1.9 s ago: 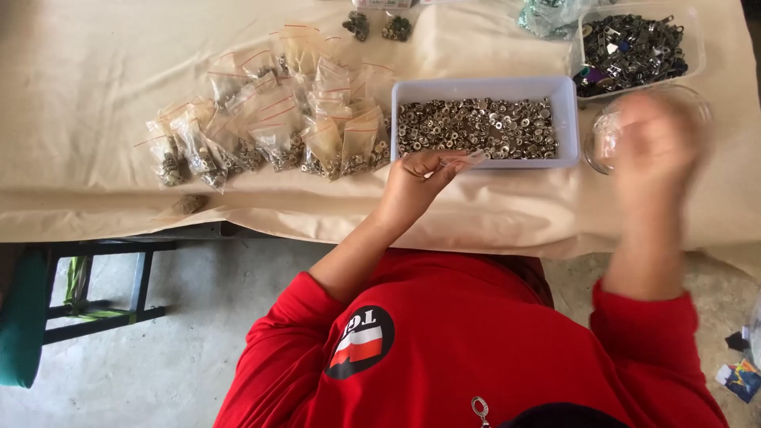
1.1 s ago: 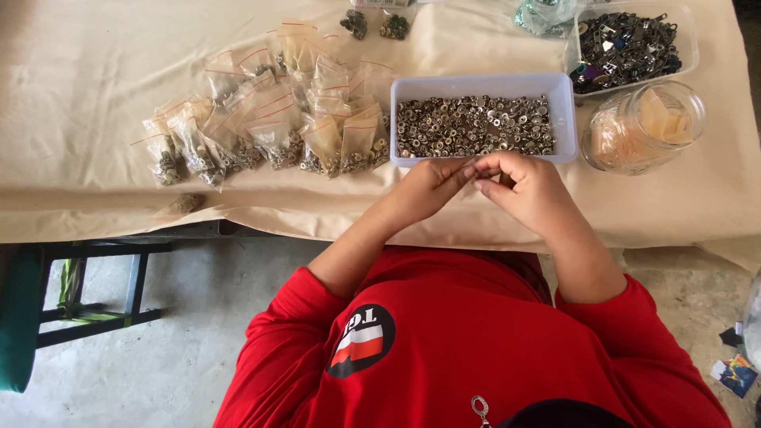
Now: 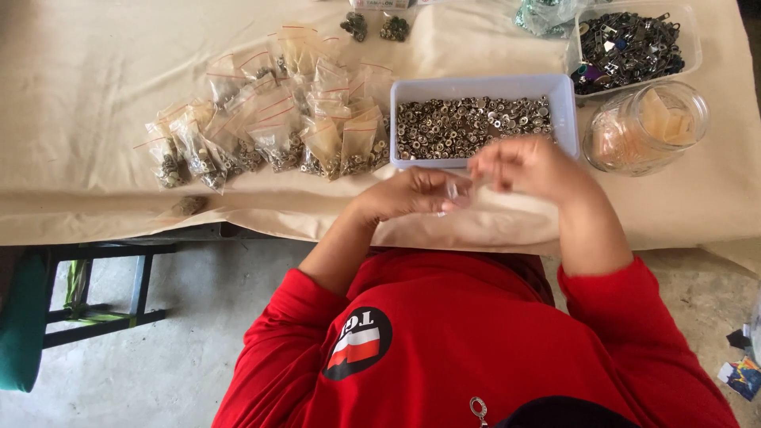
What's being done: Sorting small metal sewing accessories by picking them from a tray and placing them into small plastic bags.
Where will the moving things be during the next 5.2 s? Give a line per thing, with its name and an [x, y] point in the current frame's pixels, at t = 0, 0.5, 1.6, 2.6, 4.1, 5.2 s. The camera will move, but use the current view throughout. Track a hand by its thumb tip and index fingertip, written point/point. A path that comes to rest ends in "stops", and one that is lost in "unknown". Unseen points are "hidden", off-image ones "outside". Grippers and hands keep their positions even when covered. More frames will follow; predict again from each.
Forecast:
small clear zip bag: [458, 193] [440, 106] [455, 113] stops
pinch of small metal fasteners: hidden hidden [469, 99] [478, 98] [474, 95] [492, 104]
left hand: [452, 209]/[468, 186] [455, 120]/[447, 83] [461, 131]/[456, 96] stops
right hand: [480, 170]/[469, 165] [439, 152]/[453, 138] [472, 102]/[468, 95] [480, 102]/[476, 96] [478, 97]/[473, 90] [492, 106]/[495, 100]

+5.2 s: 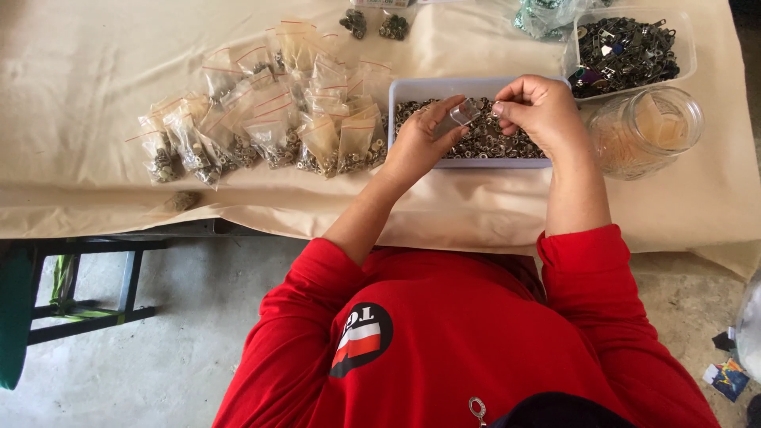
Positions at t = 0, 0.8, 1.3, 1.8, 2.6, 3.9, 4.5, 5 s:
pinch of small metal fasteners: [493, 107] [480, 97] [478, 97] [479, 99] [476, 102] [497, 102] [476, 105] hidden
right hand: [494, 109]/[497, 103] [480, 99]/[483, 96] [478, 101]/[479, 96] [481, 102]/[480, 99] [481, 108]/[476, 100] [499, 105]/[497, 104] [480, 111]/[475, 105] [485, 105]/[481, 103]

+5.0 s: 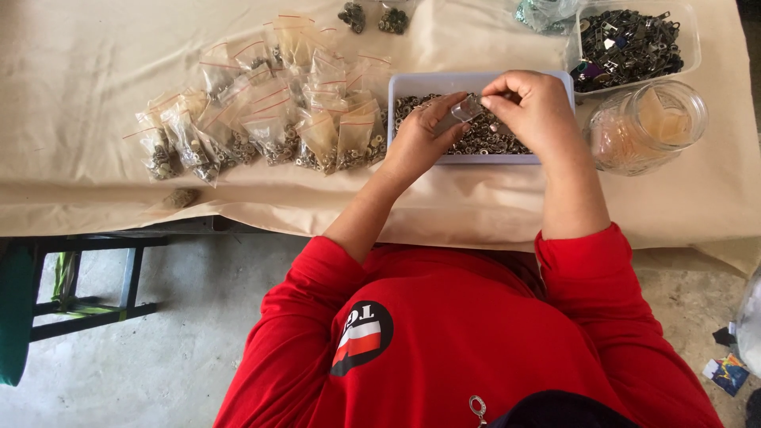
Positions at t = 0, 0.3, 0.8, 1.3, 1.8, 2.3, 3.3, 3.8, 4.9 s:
right hand: [485, 100]/[482, 98] [466, 151]/[470, 132] [490, 129]/[479, 120] [482, 106]/[481, 99] [477, 106]/[479, 100] [483, 107]/[469, 100] [518, 130]/[517, 116] [482, 153]/[483, 143] [506, 91]/[498, 87]

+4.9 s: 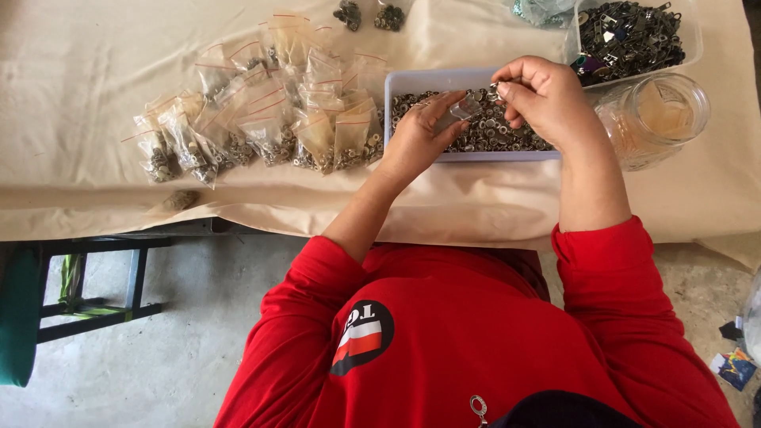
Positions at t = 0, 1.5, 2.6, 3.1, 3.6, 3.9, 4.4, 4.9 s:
pinch of small metal fasteners: [495, 87] [490, 96] [476, 97] [479, 91] hidden hidden hidden hidden
right hand: [502, 88]/[494, 83] [499, 96]/[487, 90] [481, 101]/[476, 98] [485, 94]/[479, 89] [475, 145]/[474, 118] [488, 120]/[482, 114] [481, 94]/[476, 90] [474, 95]/[471, 89]

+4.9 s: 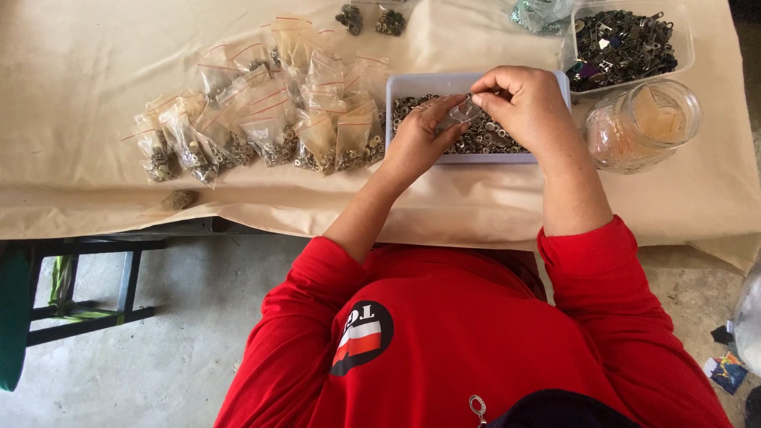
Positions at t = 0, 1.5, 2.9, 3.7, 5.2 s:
pinch of small metal fasteners: [472, 95] [482, 88] [495, 87] [480, 86] [467, 101]
right hand: [476, 98]/[473, 92] [485, 91]/[483, 91] [496, 92]/[501, 91] [482, 89]/[487, 92] [469, 105]/[467, 97]

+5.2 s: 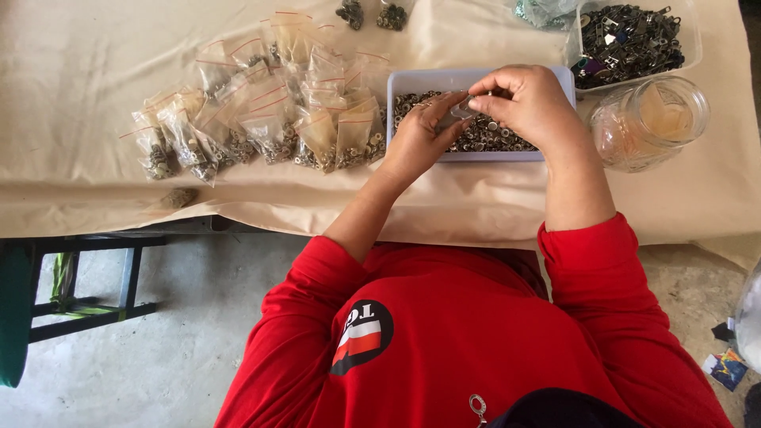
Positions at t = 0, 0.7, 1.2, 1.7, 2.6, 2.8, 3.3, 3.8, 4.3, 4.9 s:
small clear zip bag: [461, 109] [462, 110] [462, 109] [463, 109] [462, 110] [463, 106] [477, 123] [455, 177] [360, 138] [356, 134]
left hand: [465, 123]/[466, 93] [465, 124]/[465, 93] [464, 123]/[464, 92] [465, 124]/[466, 92] [465, 125]/[465, 93] [465, 119]/[462, 79] [479, 150]/[474, 147] [451, 189]/[456, 183] [359, 148]/[358, 141] [373, 160]/[327, 115]
right hand: [472, 103]/[470, 94] [483, 97]/[470, 90] [462, 142]/[469, 125] [492, 99]/[495, 96] [485, 113]/[476, 98] [478, 115]/[476, 109] [487, 90]/[486, 83] [459, 178]/[466, 176] [486, 191]/[487, 174] [509, 195]/[509, 181]

